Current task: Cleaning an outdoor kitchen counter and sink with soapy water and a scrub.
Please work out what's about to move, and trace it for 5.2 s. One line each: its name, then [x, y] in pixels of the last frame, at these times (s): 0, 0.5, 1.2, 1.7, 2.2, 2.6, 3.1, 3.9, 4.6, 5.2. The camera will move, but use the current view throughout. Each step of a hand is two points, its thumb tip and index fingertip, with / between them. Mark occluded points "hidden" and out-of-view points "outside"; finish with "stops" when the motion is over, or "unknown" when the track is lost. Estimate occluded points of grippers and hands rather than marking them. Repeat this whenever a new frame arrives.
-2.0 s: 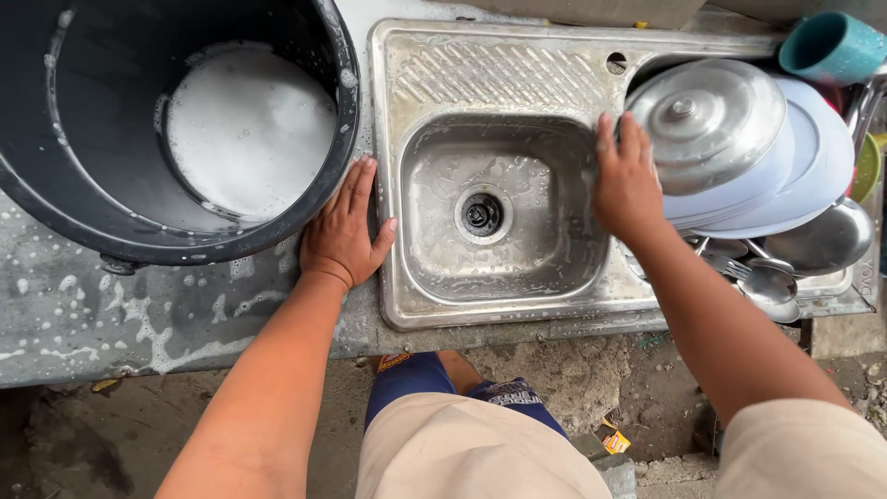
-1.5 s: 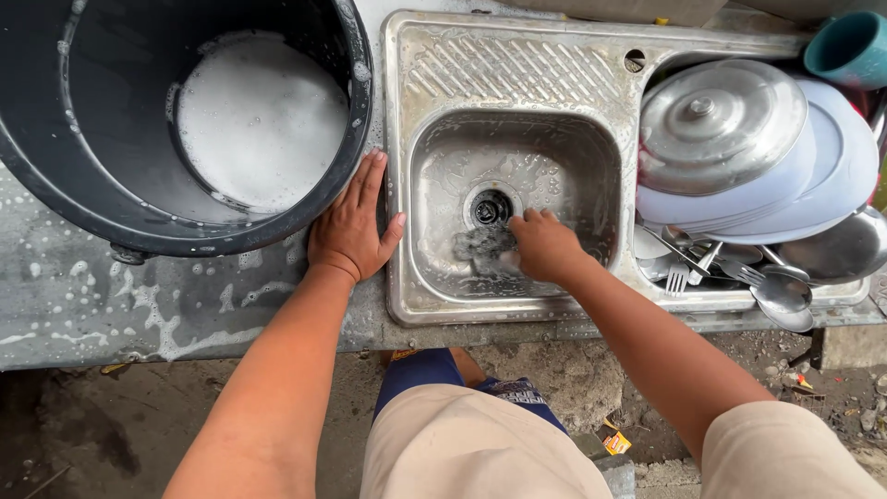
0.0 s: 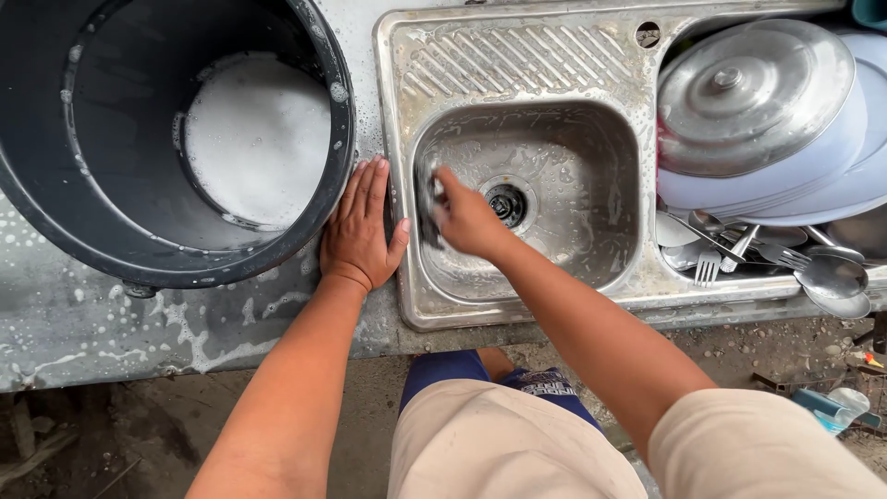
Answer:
steel wool scrubber: [431, 202] [414, 236] [428, 292] [436, 300] [446, 300] [611, 270] [461, 299] [539, 340] [482, 356] [572, 357]
left hand: [406, 221]/[380, 161] [391, 212]/[382, 159] [396, 210]/[388, 162] [394, 210]/[386, 162] [392, 211]/[384, 163] [393, 203]/[389, 159] [385, 202]/[381, 155] [384, 203]/[376, 159] [388, 206]/[380, 160] [392, 203]/[383, 155]
right hand: [436, 208]/[431, 175] [432, 249]/[406, 215] [427, 323]/[403, 292] [428, 327]/[426, 315] [446, 348]/[434, 341] [591, 323]/[591, 310] [424, 349]/[430, 316] [514, 342]/[518, 332] [448, 362]/[449, 348] [530, 341]/[534, 347]

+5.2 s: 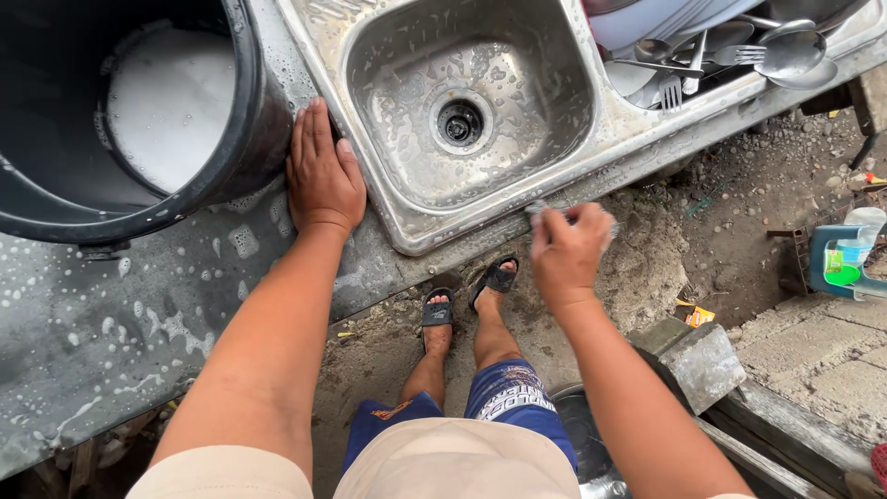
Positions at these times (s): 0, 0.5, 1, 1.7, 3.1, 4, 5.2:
steel wool scrubber: [568, 222] [555, 205] [75, 40] [39, 10] outside outside outside
left hand: [344, 145]/[316, 100] [335, 138]/[307, 94] [325, 116]/[320, 105] [320, 116]/[315, 115] [315, 122]/[286, 68] [320, 125]/[294, 74] [330, 133]/[298, 79]
right hand: [525, 226]/[531, 229] [545, 212]/[551, 210] [79, 48]/[90, 38] [113, 45]/[8, 8] outside outside outside

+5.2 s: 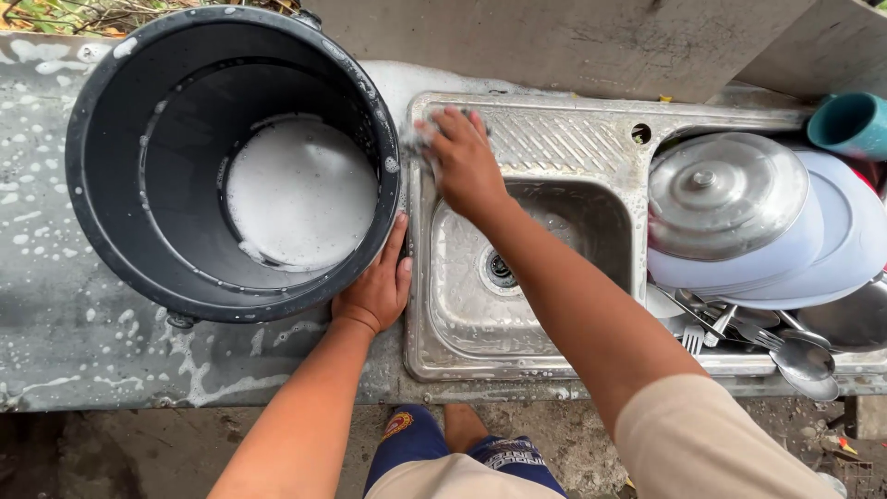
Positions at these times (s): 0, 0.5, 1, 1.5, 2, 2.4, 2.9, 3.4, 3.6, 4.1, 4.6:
steel wool scrubber: [432, 136] [431, 166] [377, 277] [345, 283] [36, 242] [113, 246] [256, 133] [328, 100] [266, 119] [317, 69] [335, 175]
black plastic bucket: [233, 165] [233, 165] [183, 121] [22, 204] outside outside outside outside outside outside outside
left hand: [409, 264]/[402, 217] [408, 256]/[398, 212] [211, 256]/[240, 234] outside outside outside outside outside outside outside outside
right hand: [426, 150]/[417, 122] [422, 182]/[413, 159] [400, 292]/[383, 262] [353, 295]/[340, 265] [72, 277]/[39, 245] [132, 276]/[118, 252] [257, 172]/[237, 117] [327, 109]/[322, 80] [263, 125]/[258, 90] [315, 74]/[325, 33] [342, 183]/[344, 149]

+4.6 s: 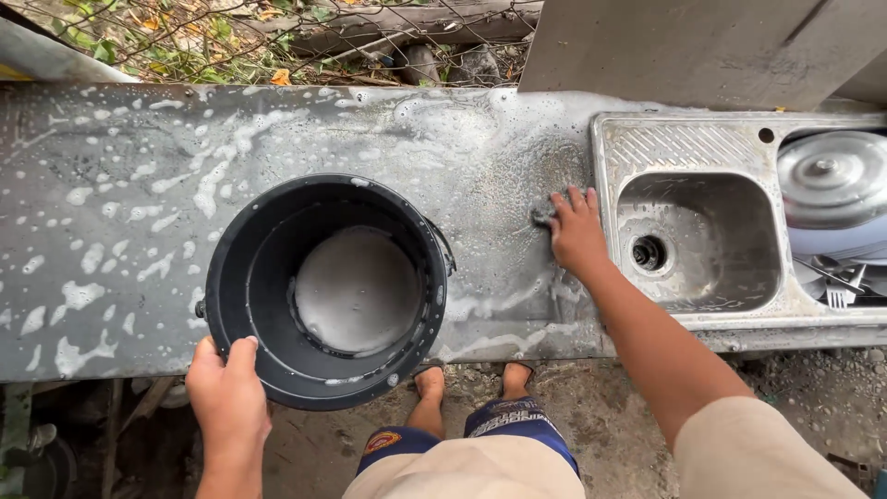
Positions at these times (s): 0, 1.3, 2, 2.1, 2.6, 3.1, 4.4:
steel wool scrubber: [547, 216] [535, 318] [518, 237] [518, 233] [483, 250] stops
black plastic bucket: [326, 291] [309, 275] [320, 286] [317, 289] [315, 269] [397, 291] hidden
steel pot lid: [834, 179] [834, 179] [834, 179] [834, 179] [834, 179] [834, 179] [836, 197]
stack of white plates: [838, 241] [838, 241] [838, 241] [838, 241] [838, 241] [838, 241] [865, 229]
left hand: [250, 334]/[247, 329] [236, 325]/[230, 330] [242, 332]/[241, 328] [241, 333]/[240, 329] [250, 315]/[232, 315] [425, 325]/[401, 313] [840, 269]/[844, 210]
right hand: [551, 222]/[551, 196] [537, 327]/[532, 303] [518, 242]/[520, 221] [517, 237]/[521, 216] [523, 275]/[527, 240] [744, 394]/[758, 373] [845, 224]/[848, 217]

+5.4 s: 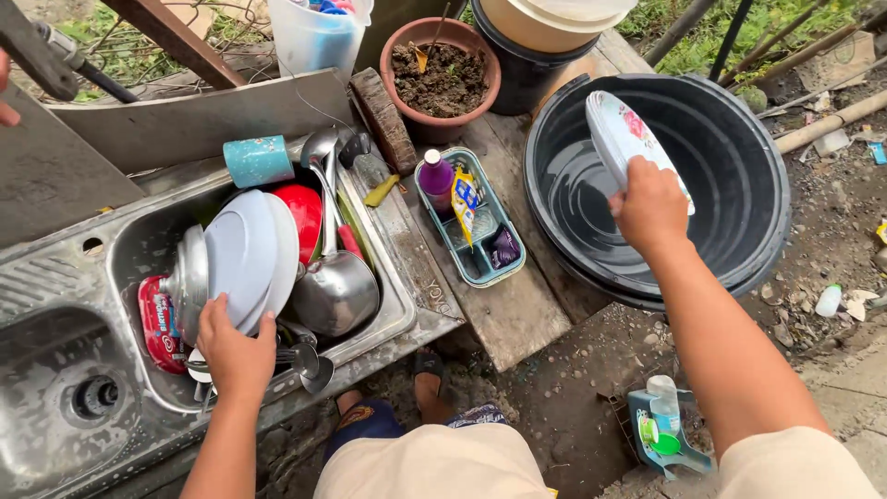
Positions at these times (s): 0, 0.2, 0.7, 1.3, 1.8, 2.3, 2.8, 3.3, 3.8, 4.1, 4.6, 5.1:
steel pot lid: [190, 284] [190, 288] [171, 274] stops
floral-patterned plate: [635, 150] [605, 174] [614, 192] [614, 192] [614, 192] hidden hidden hidden hidden hidden hidden hidden
stack of white plates: [243, 261] [242, 257] [224, 256] [97, 237] [492, 191] [628, 179] [579, 195] stops
small white plate with logo: [283, 256] [275, 251] [229, 249] [229, 249] [229, 249] [229, 249] [229, 249] [174, 251] [113, 235] [144, 225] [248, 252] [639, 197]
red bowl with white inside: [302, 219] [302, 219] [302, 219] [302, 219] [302, 219] [302, 219] [302, 219] [277, 224] [270, 221] [275, 225] [263, 221] [263, 221]
left hand: [271, 314]/[222, 292] [283, 316]/[229, 274] [245, 293]/[204, 253] [82, 301]/[63, 284] [312, 283]/[296, 234] [249, 328]/[219, 313] [265, 308]/[225, 284] [254, 272]/[224, 251] [206, 265]/[160, 234] [213, 259]/[173, 237] [222, 253]/[224, 239] [222, 304]/[183, 280]
right hand: [618, 197]/[636, 176] [588, 214]/[591, 191] [447, 212]/[458, 202] [281, 261]/[300, 238] [550, 233]/[566, 195] [646, 210]/[658, 207] [537, 213]/[549, 195] [286, 220]/[321, 219] [275, 223]/[326, 208] [288, 230]/[330, 212] [352, 241]/[356, 223] [667, 219]/[672, 204]

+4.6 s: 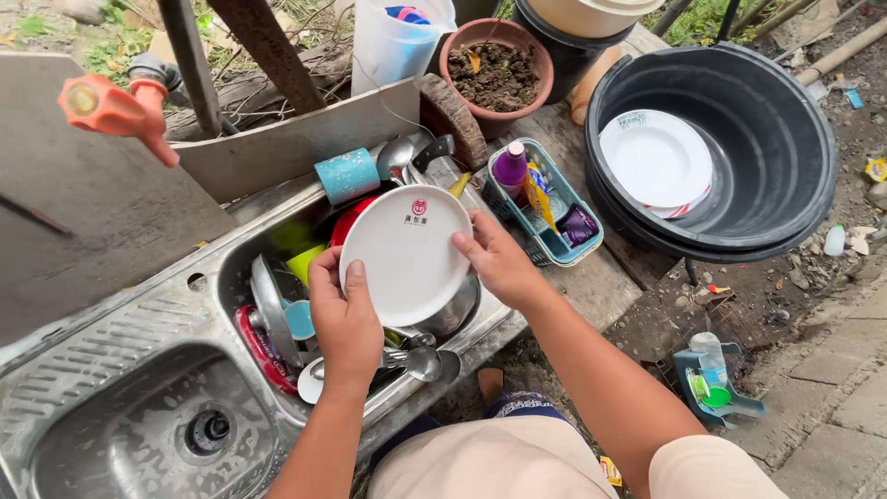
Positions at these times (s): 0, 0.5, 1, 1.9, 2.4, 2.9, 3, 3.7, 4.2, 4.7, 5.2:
small white plate with logo: [406, 255] [688, 156] [640, 148] [640, 148] hidden hidden hidden hidden hidden hidden hidden
red bowl with white inside: [352, 219] [352, 219] [366, 245] [254, 302] [551, 214] [729, 152] [758, 107] [656, 108] stops
green plate: [433, 218] [433, 218] [433, 218] [532, 168] [645, 162] [628, 151] stops
stack of green bowls: hidden hidden hidden [357, 262] [357, 262] [357, 262] [357, 262] [357, 262] [342, 254] [329, 259] [440, 208]
left hand: [357, 265]/[351, 252] [325, 322]/[286, 305] [406, 250]/[349, 234] [223, 334]/[211, 329] [500, 251]/[499, 240] [662, 220]/[612, 183] [617, 241]/[582, 204] [323, 303]/[311, 294] [383, 293]/[359, 268] [366, 288]/[357, 272] [318, 294]/[299, 278]
right hand: [457, 236]/[453, 220] [715, 172]/[715, 158] [572, 192]/[574, 178] [591, 183]/[595, 177] [661, 198]/[668, 187] [770, 158]/[793, 133] [764, 126]/[809, 87] [490, 179]/[484, 168] [348, 246]/[365, 209] [352, 248]/[355, 217] [488, 200]/[481, 159]

